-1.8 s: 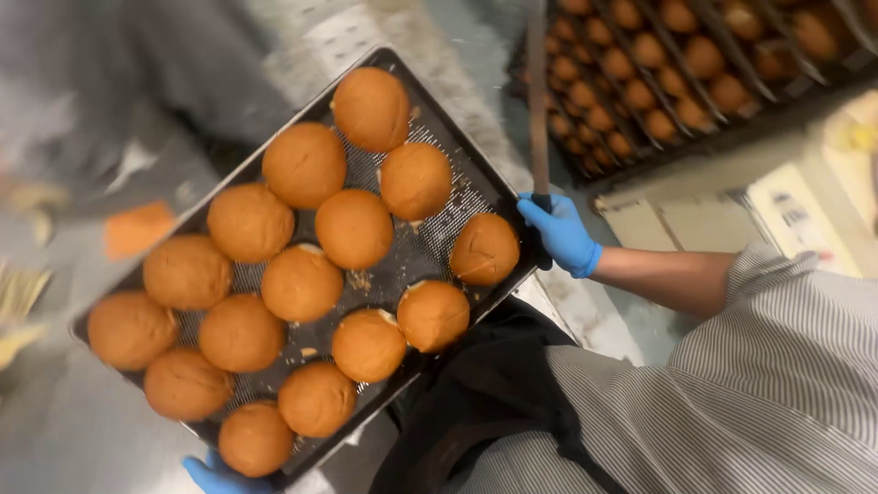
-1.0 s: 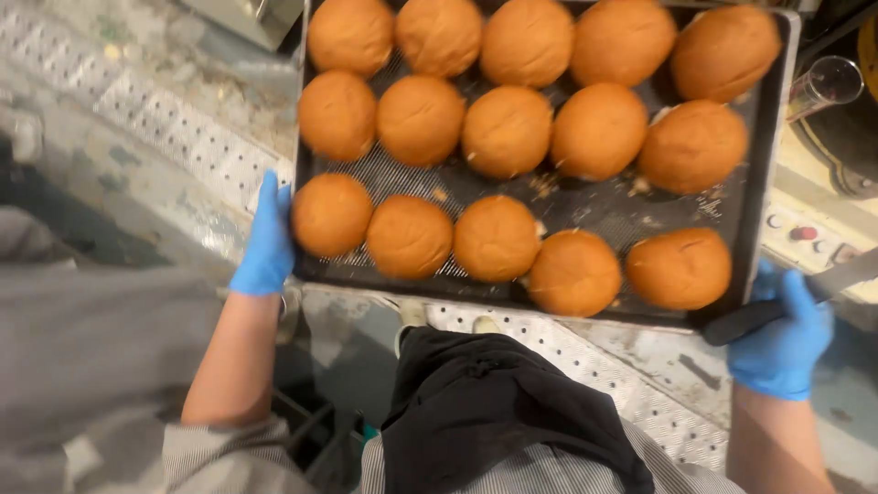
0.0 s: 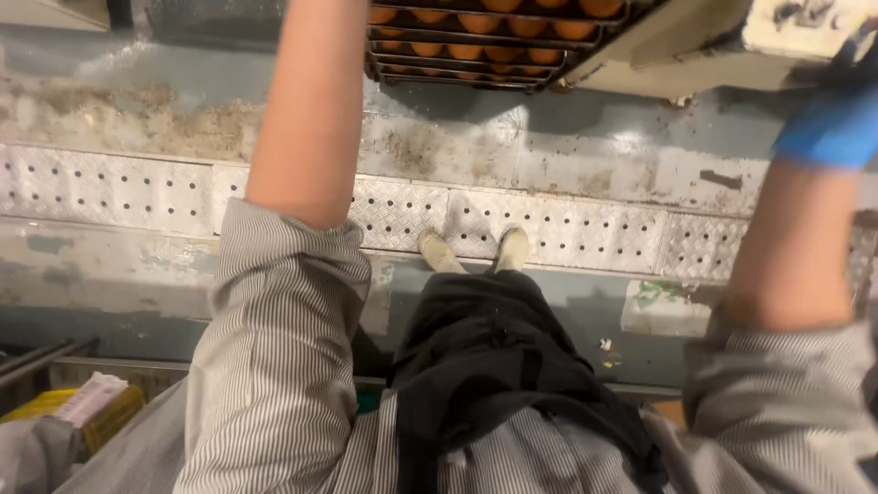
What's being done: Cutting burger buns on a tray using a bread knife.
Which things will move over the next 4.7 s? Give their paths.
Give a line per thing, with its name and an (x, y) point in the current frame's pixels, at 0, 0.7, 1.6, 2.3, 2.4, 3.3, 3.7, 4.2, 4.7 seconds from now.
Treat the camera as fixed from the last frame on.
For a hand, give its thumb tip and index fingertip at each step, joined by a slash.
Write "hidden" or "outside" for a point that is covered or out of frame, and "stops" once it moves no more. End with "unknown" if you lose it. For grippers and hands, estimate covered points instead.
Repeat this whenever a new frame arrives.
second baking tray of buns: hidden (593, 22) (328, 320) outside outside outside outside outside outside
long serrated bread knife: (794, 223) (794, 265) (545, 289) (91, 375) outside outside outside stops
round burger bun: hidden hidden (76, 343) outside outside outside outside outside outside
round burger bun: hidden hidden (214, 251) outside outside outside stops
left hand: (358, 13)/outside (509, 10)/(509, 10) (332, 463)/(328, 461) outside outside outside outside outside outside

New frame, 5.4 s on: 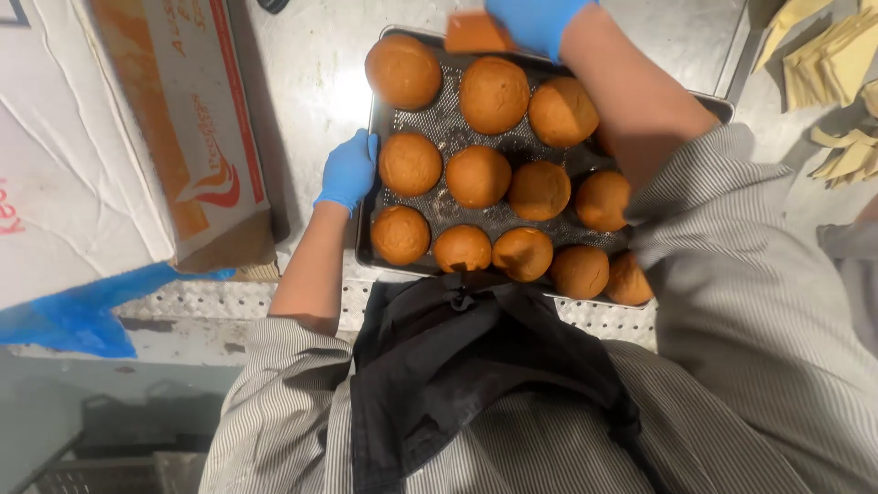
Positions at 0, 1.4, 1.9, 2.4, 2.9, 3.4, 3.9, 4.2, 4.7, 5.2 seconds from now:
second baking tray of buns: (538, 172) (525, 184) (517, 174) (513, 195) (520, 170) (524, 149) (528, 130) (523, 134) (556, 128) (556, 128)
orange plastic dough scraper: (477, 34) (623, 86) (587, 85) (668, 90) (719, 94) (741, 127) (827, 53) (795, 73) (848, 79) (459, 138)
left hand: (375, 134)/(367, 144) (376, 128)/(366, 138) (367, 129)/(360, 137) (380, 119)/(368, 131) (589, 55)/(594, 52) outside outside outside outside (396, 72)/(374, 26)
right hand: (493, 12)/(505, 16) (614, 80)/(608, 68) (589, 90)/(591, 80) (655, 84)/(660, 81) (701, 97)/(696, 84) (705, 66)/(697, 56) (782, 24)/(778, 12) (756, 52)/(764, 45) (788, 69)/(792, 60) (504, 111)/(500, 100)

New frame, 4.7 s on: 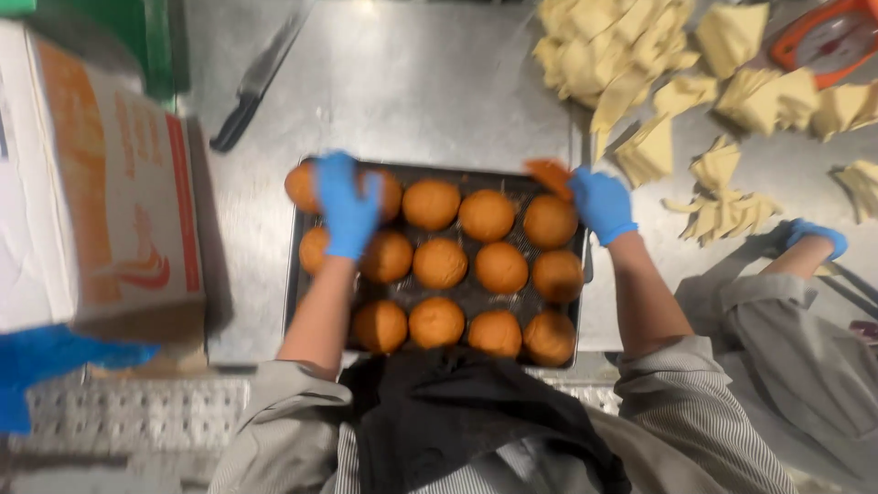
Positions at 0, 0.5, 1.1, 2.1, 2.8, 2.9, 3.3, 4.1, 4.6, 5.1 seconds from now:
orange plastic dough scraper: (550, 177) (365, 243) (383, 235) (331, 243) (455, 230) (462, 231) (481, 246) (520, 227) (546, 222) (545, 231)
left hand: (375, 178)/(350, 158) (320, 243)/(303, 220) (323, 263)/(304, 240) (319, 275)/(301, 252) (399, 274)/(392, 248) (461, 289)/(458, 255) (503, 285)/(501, 252) (539, 281)/(537, 238) (548, 289)/(552, 254) (553, 279)/(577, 254)
right hand: (569, 186)/(570, 182) (394, 248)/(389, 242) (409, 241)/(411, 238) (361, 246)/(358, 240) (476, 231)/(475, 228) (488, 235)/(489, 236) (507, 250)/(506, 250) (547, 228)/(544, 222) (561, 223)/(559, 220) (567, 238)/(572, 235)

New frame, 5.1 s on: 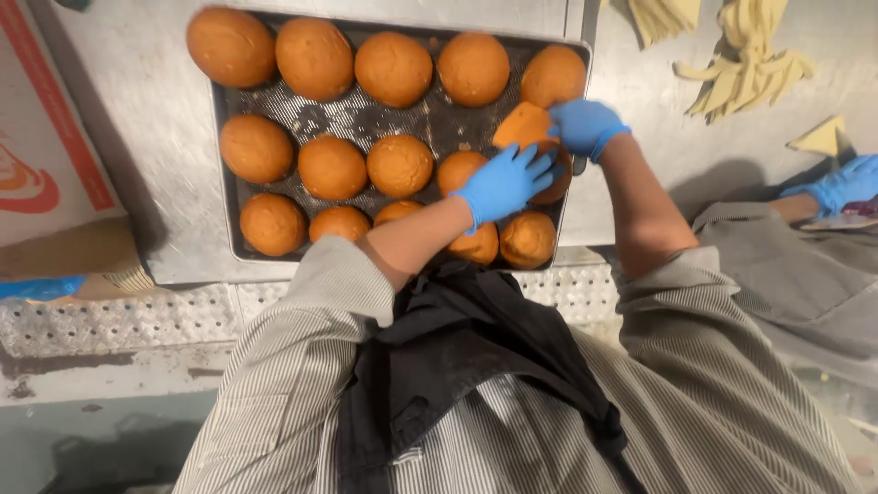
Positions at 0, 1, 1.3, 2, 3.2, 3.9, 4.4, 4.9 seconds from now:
orange plastic dough scraper: (523, 126) (553, 193) (553, 184) (517, 201) (408, 157) (349, 180) (350, 186) (338, 157)
left hand: (524, 195)/(556, 166) (508, 225)/(506, 197) (502, 264)/(519, 196) (470, 244)/(506, 191) (423, 234)/(411, 181) (384, 235)/(375, 203) (372, 223)/(374, 206) (362, 230)/(325, 180)
right hand: (549, 137)/(555, 132) (575, 199)/(579, 201) (573, 177)/(574, 180) (540, 191)/(544, 192) (451, 147)/(463, 142) (414, 164)/(417, 159) (403, 174)/(409, 169) (398, 153)/(403, 149)

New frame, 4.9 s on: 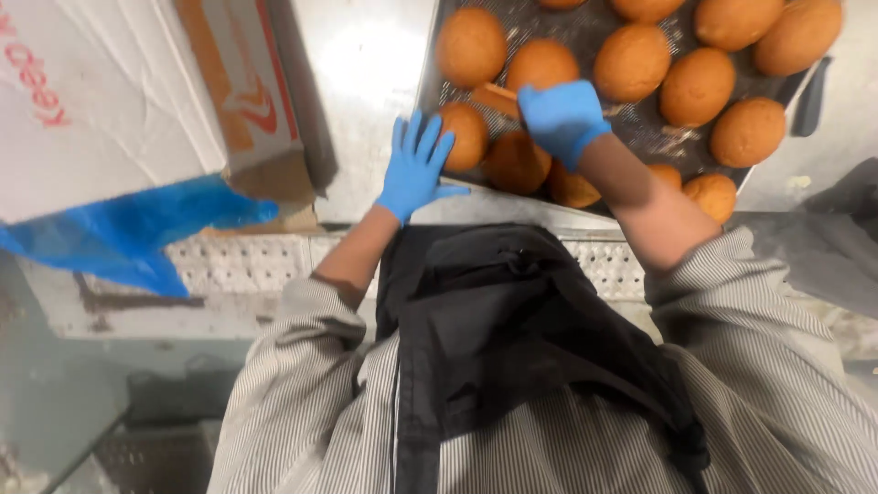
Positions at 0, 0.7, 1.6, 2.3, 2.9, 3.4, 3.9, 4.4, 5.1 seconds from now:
long serrated bread knife: (815, 80) (815, 80) (815, 80) outside outside (867, 163) (858, 149) (855, 117) (854, 210)
orange plastic dough scraper: (497, 100) (487, 150) (698, 230) stops
round burger bun: hidden hidden (541, 34) (482, 81) (710, 164) (714, 112) (741, 71) (781, 144) (703, 109)
left hand: (469, 195)/(450, 136) (486, 217)/(463, 158) (553, 69)/outside (435, 71)/(489, 27) (650, 120)/(736, 89) (648, 86)/(727, 59) (688, 101)/(736, 61) (734, 137)/(758, 75) (653, 65)/(728, 47)
right hand: (529, 115)/(535, 112) (512, 148)/(508, 149) (788, 146)/(795, 144) (823, 154)/(824, 165) (763, 175)/(772, 165) (720, 264)/(737, 245) (723, 265)/(737, 256) (705, 251)/(720, 248) (743, 282)/(758, 276)

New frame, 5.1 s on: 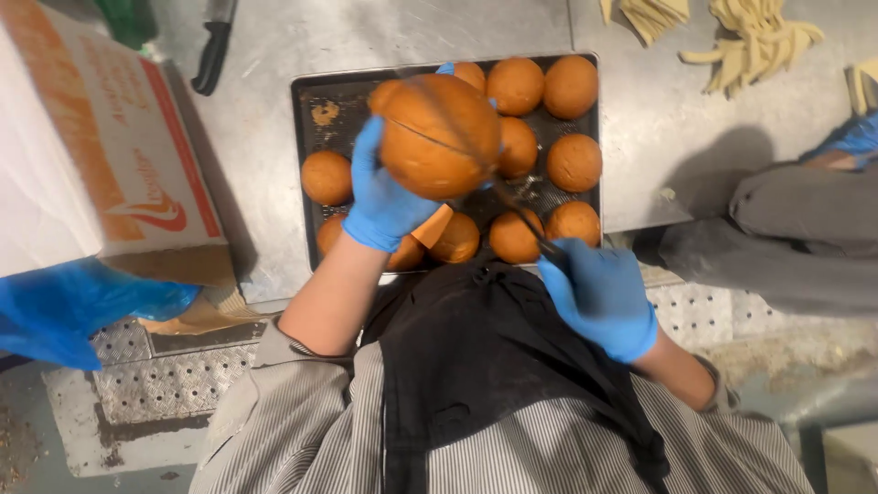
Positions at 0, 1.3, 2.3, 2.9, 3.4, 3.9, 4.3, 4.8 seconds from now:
long serrated bread knife: (480, 172) (444, 148) (376, 146) (402, 133) (425, 132) (605, 123) (643, 123) (697, 42)
round burger bun: (438, 136) (452, 150) (376, 136) (437, 143) (381, 87) (370, 87) stops
round burger bun: (384, 97) (384, 97) (384, 97) (384, 97) (384, 97) (384, 97) (520, 35) (777, 228)
left hand: (373, 114)/(448, 93) (373, 144)/(446, 112) (330, 146)/(389, 118) (372, 141)/(426, 125) (356, 78)/(353, 67) (431, 121)/(430, 61) (468, 115)/(468, 48) (511, 148)/(552, 148)
right hand: (538, 263)/(550, 255) (521, 265)/(536, 257) (472, 258)/(477, 246) (463, 239)/(475, 233) (491, 221)/(499, 221) (583, 247)/(579, 254) (580, 236)/(579, 239) (597, 177)/(597, 178)

